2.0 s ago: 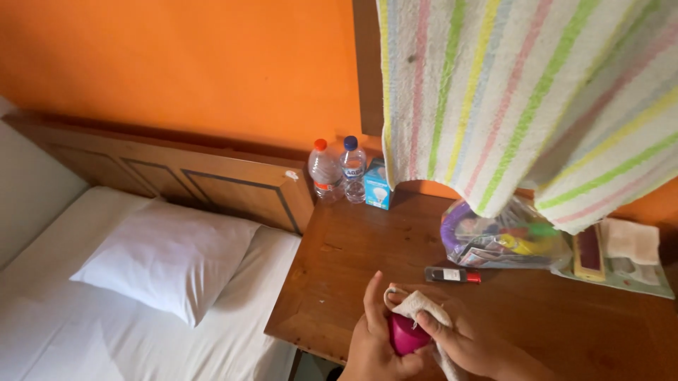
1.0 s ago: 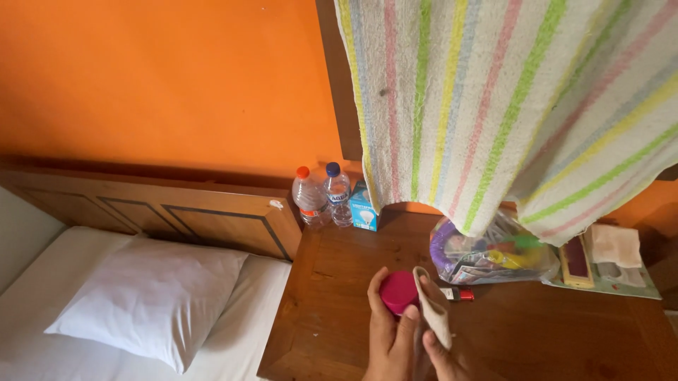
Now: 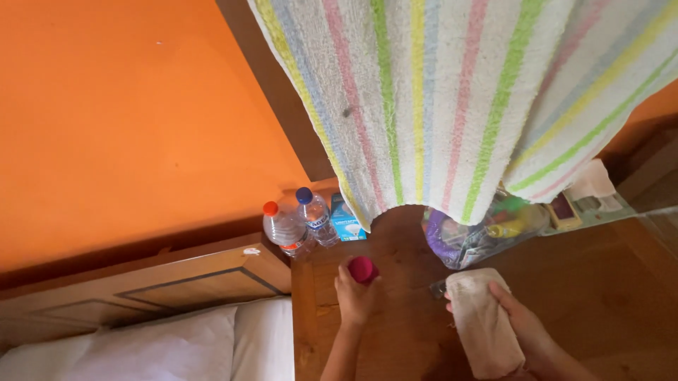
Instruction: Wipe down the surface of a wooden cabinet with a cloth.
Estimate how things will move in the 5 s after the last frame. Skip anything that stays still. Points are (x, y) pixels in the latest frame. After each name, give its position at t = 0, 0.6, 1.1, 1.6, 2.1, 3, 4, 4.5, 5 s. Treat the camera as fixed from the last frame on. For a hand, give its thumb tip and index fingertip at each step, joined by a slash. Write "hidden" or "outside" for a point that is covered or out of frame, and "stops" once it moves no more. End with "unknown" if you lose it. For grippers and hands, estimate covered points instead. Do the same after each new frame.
beige cleaning cloth: (483, 321) (491, 330) (525, 322) (561, 337) (491, 312) (506, 293) (388, 257) (392, 243) (421, 307)
small pink jar: (362, 270) (360, 251) (355, 256) stops
small dark bottle with red cap: (439, 289) (439, 289) (439, 289) (476, 282) (508, 252) (488, 256) (285, 338) (273, 303) (315, 264)
left hand: (379, 280)/(352, 257) (375, 262)/(351, 240) (402, 274)/(366, 252) (474, 299)/(466, 282) (478, 261)/(500, 268) (471, 260)/(490, 252) (300, 320)/(310, 312) (294, 292)/(306, 288) (344, 267)/(341, 258)
right hand: (492, 282)/(455, 289) (505, 295)/(480, 303) (547, 291)/(522, 293) (594, 307)/(557, 308) (490, 322)/(500, 282) (500, 295)/(498, 253) (361, 242)/(371, 227) (370, 231)/(380, 217) (411, 289)/(424, 275)

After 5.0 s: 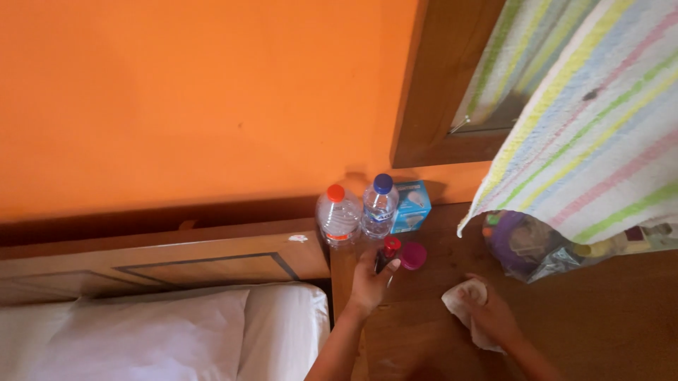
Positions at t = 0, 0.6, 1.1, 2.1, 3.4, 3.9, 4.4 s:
beige cleaning cloth: (466, 307) (483, 277) (456, 295) (450, 265) (458, 270) (349, 286) (402, 379)
small dark bottle with red cap: (386, 256) (388, 248) (392, 247) (393, 240) stops
left hand: (394, 259)/(388, 249) (399, 256)/(390, 238) (394, 260)/(392, 239) (355, 315)/(349, 298) (332, 380)/(327, 367) unknown
right hand: (460, 287)/(467, 273) (464, 284)/(472, 259) (453, 316)/(449, 286) (444, 282)/(443, 255) (447, 280)/(451, 257) (348, 302)/(333, 288) outside

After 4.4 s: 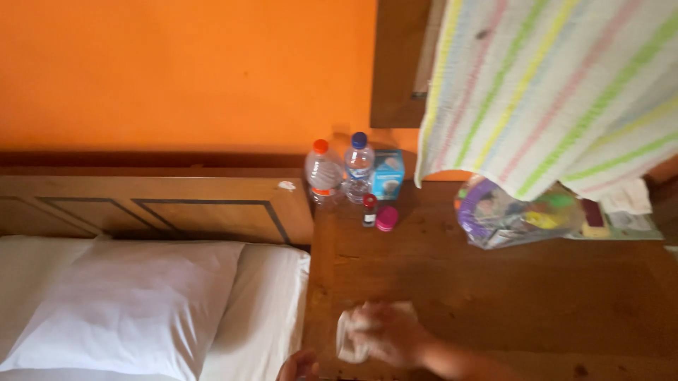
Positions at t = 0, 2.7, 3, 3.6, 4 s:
beige cleaning cloth: (366, 329) (517, 314) (650, 304) (558, 301) (611, 276)
clear plastic bag of colorful items: (519, 215) (519, 215) (519, 215) (519, 215) (487, 224)
left hand: (314, 362)/(305, 350) (421, 293)/(420, 281) (452, 303)/(451, 288) (528, 232)/(524, 223) (488, 184)/(478, 174)
right hand: (365, 352)/(354, 333) (529, 326)/(525, 303) (598, 318)/(603, 296) (552, 320)/(549, 297) (594, 280)/(581, 265)

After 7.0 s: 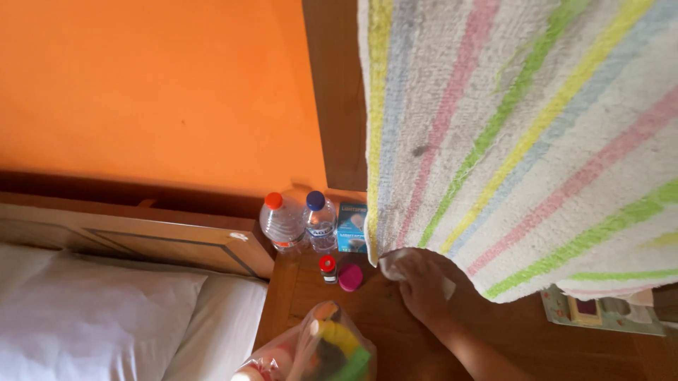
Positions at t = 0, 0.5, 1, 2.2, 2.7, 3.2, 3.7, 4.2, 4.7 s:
beige cleaning cloth: (405, 268) (431, 318) (462, 377) outside (558, 380) outside (565, 376) (589, 380) outside
clear plastic bag of colorful items: hidden hidden (379, 375) (508, 292) (500, 306) (506, 297) (501, 294) (504, 300) (504, 300)
right hand: (406, 275)/(402, 260) (444, 280)/(431, 267) outside/(463, 374) outside outside/(542, 366) outside outside/(536, 372) outside/(577, 363) outside

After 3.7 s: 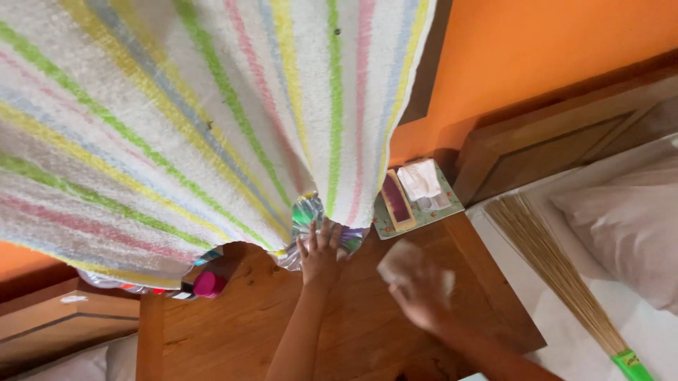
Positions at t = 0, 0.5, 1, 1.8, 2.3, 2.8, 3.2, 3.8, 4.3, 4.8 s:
beige cleaning cloth: (408, 268) (421, 263) (423, 277) (517, 291) (419, 338) outside (389, 313) (353, 318) (393, 275) (279, 322)
left hand: (349, 256)/(338, 223) (333, 342)/(304, 305) (337, 348)/(308, 316) outside/(292, 364) outside outside outside outside outside/(260, 365) outside
right hand: (392, 286)/(390, 276) (413, 276)/(412, 253) (426, 291)/(420, 271) (501, 300)/(517, 282) (417, 355)/(412, 344) outside (385, 326)/(384, 308) (350, 342)/(348, 325) (378, 284)/(374, 267) (285, 349)/(267, 334)

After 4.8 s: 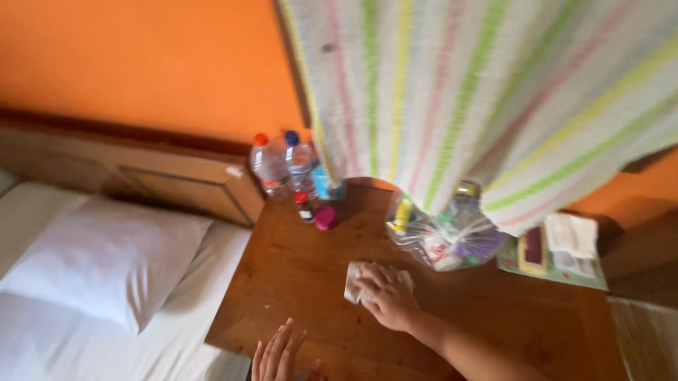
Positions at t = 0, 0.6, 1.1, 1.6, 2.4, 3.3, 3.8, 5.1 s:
beige cleaning cloth: (368, 282) (358, 258) (384, 215) (380, 213) (293, 249) (273, 234) (245, 323) (373, 248)
left hand: (315, 355)/(298, 334) (266, 369)/(249, 353) (245, 356)/(234, 336) (239, 346)/(227, 327) (230, 365)/(222, 351) outside/(215, 372) outside/(216, 373) outside/(257, 362)
right hand: (362, 306)/(354, 285) (356, 272)/(349, 261) (375, 226)/(380, 209) (369, 219)/(374, 204) (294, 264)/(284, 248) (267, 247)/(263, 242) (246, 343)/(238, 333) (363, 264)/(367, 246)

